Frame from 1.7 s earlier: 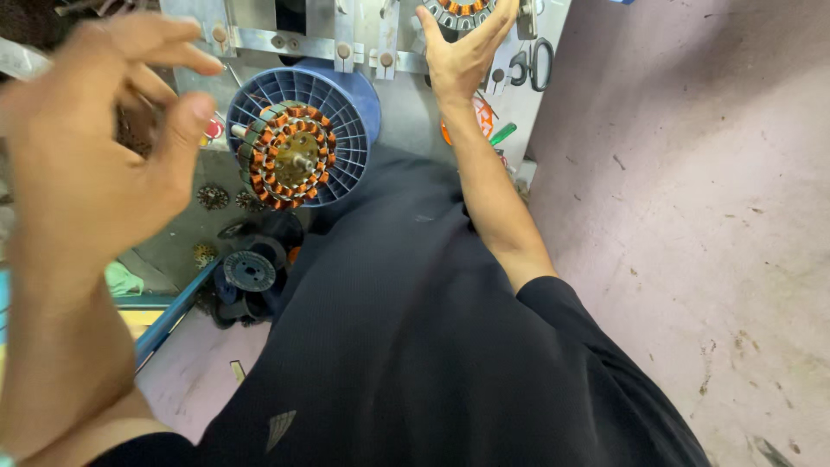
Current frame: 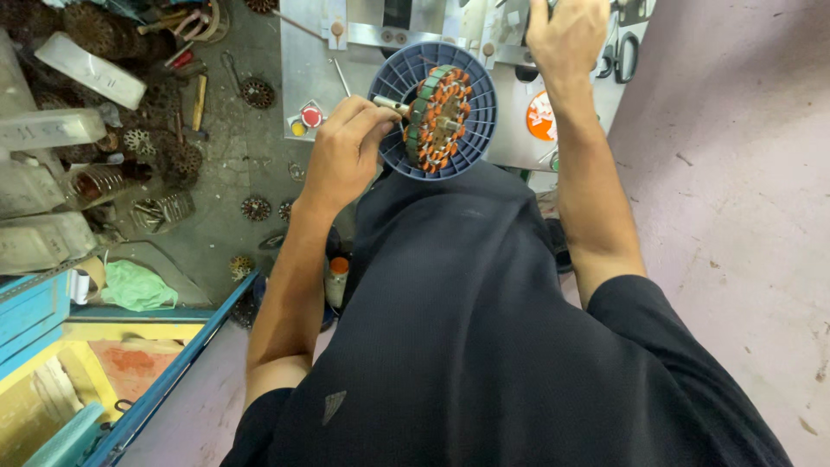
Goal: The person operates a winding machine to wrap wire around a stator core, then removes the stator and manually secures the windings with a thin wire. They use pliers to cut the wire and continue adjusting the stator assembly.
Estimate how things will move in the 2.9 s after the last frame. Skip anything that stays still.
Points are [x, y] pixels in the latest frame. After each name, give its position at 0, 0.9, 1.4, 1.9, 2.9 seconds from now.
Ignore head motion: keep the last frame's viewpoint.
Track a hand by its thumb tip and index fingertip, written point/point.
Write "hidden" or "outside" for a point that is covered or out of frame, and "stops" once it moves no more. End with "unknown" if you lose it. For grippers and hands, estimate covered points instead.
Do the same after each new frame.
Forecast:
copper-wound stator with metal shaft: [437, 119] [429, 94] [435, 88] [434, 94] [446, 97]
left hand: [385, 124]/[393, 114] [403, 92]/[413, 68] [398, 97]/[396, 61] [402, 65]/[395, 47] [397, 82]/[386, 83]
right hand: outside/[557, 17] [398, 141]/[430, 86] [408, 126]/[443, 78] [440, 95]/[445, 103] [452, 94]/[455, 95]

